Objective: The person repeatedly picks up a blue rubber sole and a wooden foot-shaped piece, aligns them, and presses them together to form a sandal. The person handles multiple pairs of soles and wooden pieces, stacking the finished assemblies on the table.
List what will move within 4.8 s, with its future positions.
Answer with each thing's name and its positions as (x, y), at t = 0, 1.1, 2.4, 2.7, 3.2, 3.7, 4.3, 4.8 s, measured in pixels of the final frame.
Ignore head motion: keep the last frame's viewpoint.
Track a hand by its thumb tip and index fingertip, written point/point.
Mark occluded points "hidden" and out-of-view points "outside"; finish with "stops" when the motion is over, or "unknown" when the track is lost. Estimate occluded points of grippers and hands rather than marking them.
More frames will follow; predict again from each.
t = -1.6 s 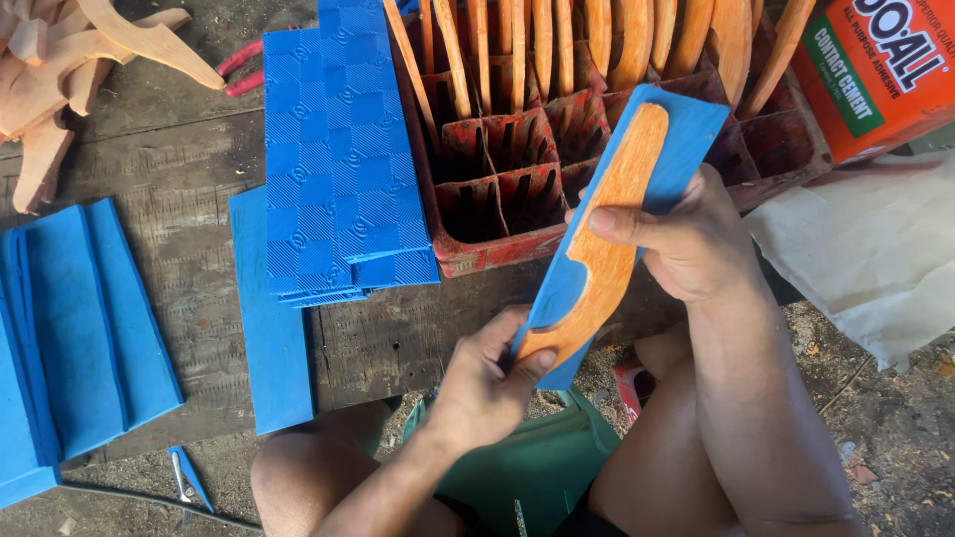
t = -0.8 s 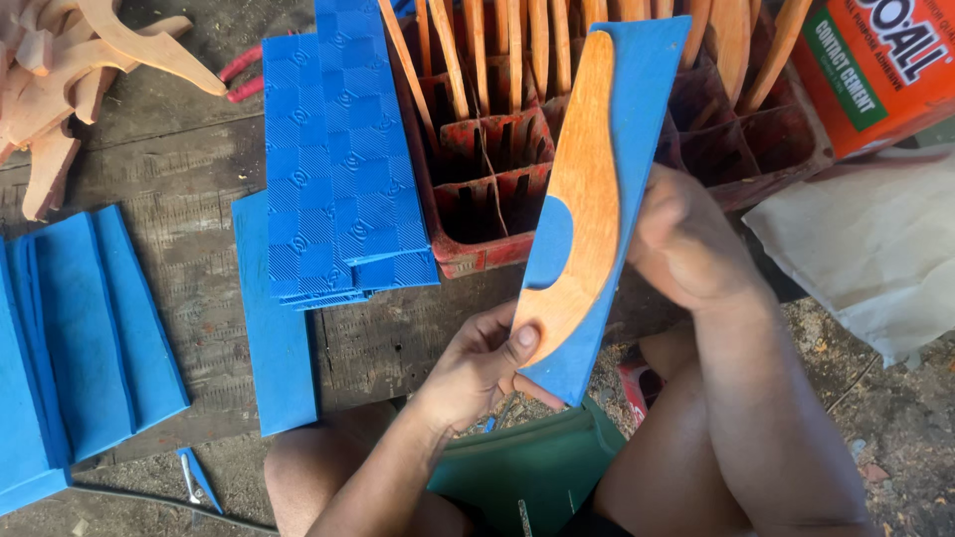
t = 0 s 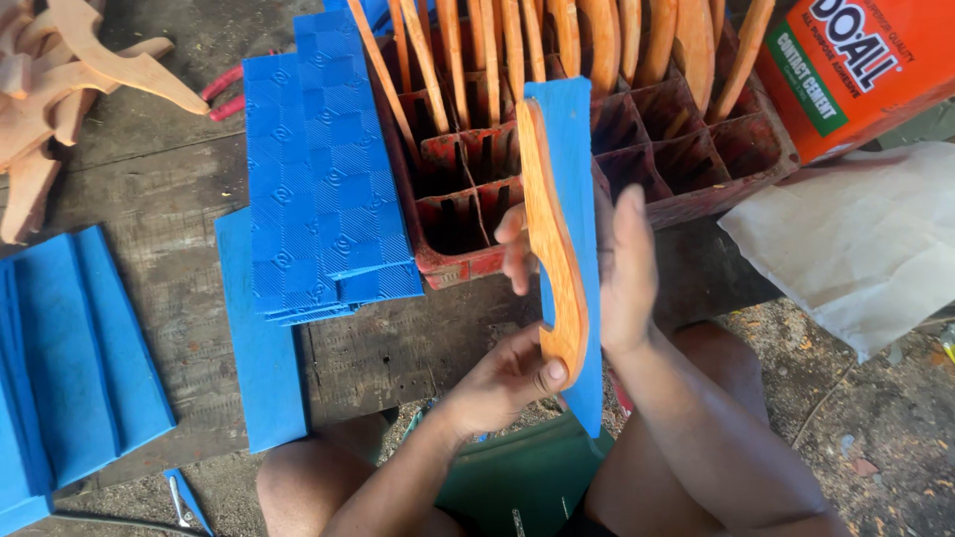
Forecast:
curved wooden piece: (555, 251) (502, 349) (436, 363) (496, 335) (497, 328) (502, 322) stops
blue rubber sole: (583, 254) (479, 366) (460, 339) (470, 347) (478, 326) (491, 327) stops
blue rubber sole: (263, 336) (263, 336) (563, 279) (681, 247) (542, 346) (533, 351) (531, 345) (526, 342)
left hand: (563, 368)/(581, 340) (433, 448)/(507, 340) (360, 384)/(476, 373) (420, 331)/(532, 337) (461, 351)/(505, 303) (488, 364)/(515, 296) (490, 370)/(517, 289) (457, 385)/(513, 291)
right hand: (645, 196)/(534, 183) (540, 296)/(509, 263) (549, 335)/(552, 244) (638, 272)/(699, 166) (518, 350)/(555, 253) (511, 350)/(543, 251) (511, 349)/(539, 250) (510, 343)/(538, 252)

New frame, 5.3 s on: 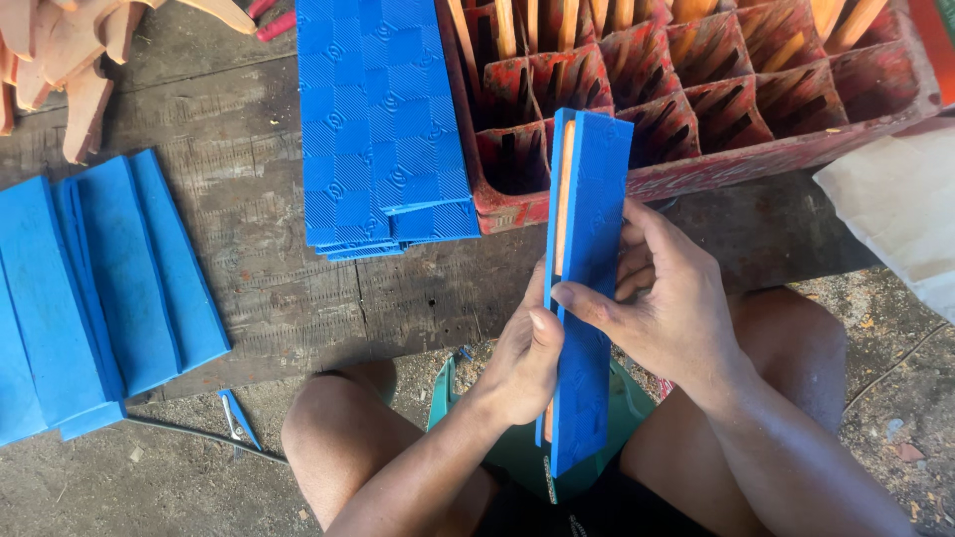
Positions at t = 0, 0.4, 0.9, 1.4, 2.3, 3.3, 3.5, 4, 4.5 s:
curved wooden piece: (560, 265) (604, 270) (623, 272) (629, 261) (635, 324) (663, 321) (633, 313) (571, 272) (692, 240)
blue rubber sole: (549, 274) (591, 273) (610, 271) (618, 261) (651, 311) (685, 300) (651, 290) (565, 247) (651, 264)
blue rubber sole: (588, 286) (622, 282) (633, 288) (665, 279) (623, 310) (657, 293) (624, 288) (605, 247) (690, 278)
left hand: (545, 326)/(580, 240) (625, 365)/(603, 241) (606, 371)/(613, 243) (614, 342)/(597, 320) (596, 314)/(613, 312) (603, 297)/(623, 334) (584, 286)/(622, 335) (535, 268)/(606, 317) (597, 321)/(632, 311)
right hand: (562, 295)/(606, 197) (601, 279)/(644, 168) (620, 265)/(654, 172) (716, 191)/(712, 174) (758, 168)/(641, 203) (810, 141)/(675, 187) (776, 145)/(632, 154) (638, 170)/(623, 150) (782, 171)/(633, 174)

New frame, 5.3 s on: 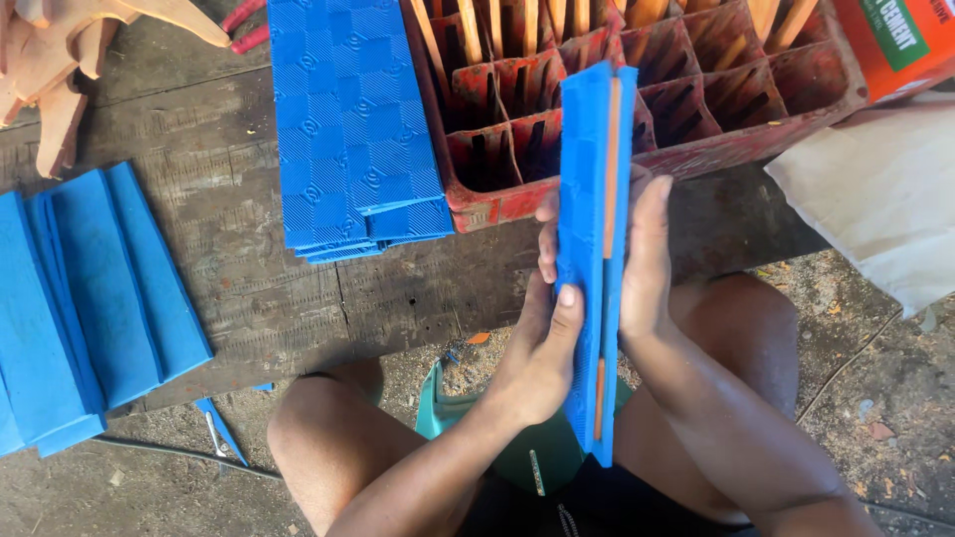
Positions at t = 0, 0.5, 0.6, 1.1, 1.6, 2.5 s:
curved wooden piece: (607, 254) (591, 261) (623, 253) (648, 320) (622, 320) (554, 380)
blue rubber sole: (582, 257) (573, 256) (604, 248) (633, 307) (608, 309) (542, 374)
blue rubber sole: (618, 268) (600, 272) (628, 273) (655, 331) (628, 332) (562, 387)
left hand: (552, 285)/(557, 248) (518, 273)/(570, 280) (535, 285)/(570, 303) (572, 320)/(584, 368) (570, 307)/(581, 319) (556, 305)/(586, 377)
right hand: (665, 186)/(574, 185) (668, 190)/(598, 166) (720, 156)/(619, 135) (914, 185)/(719, 207) (806, 195)/(670, 203) (594, 276)/(628, 261)

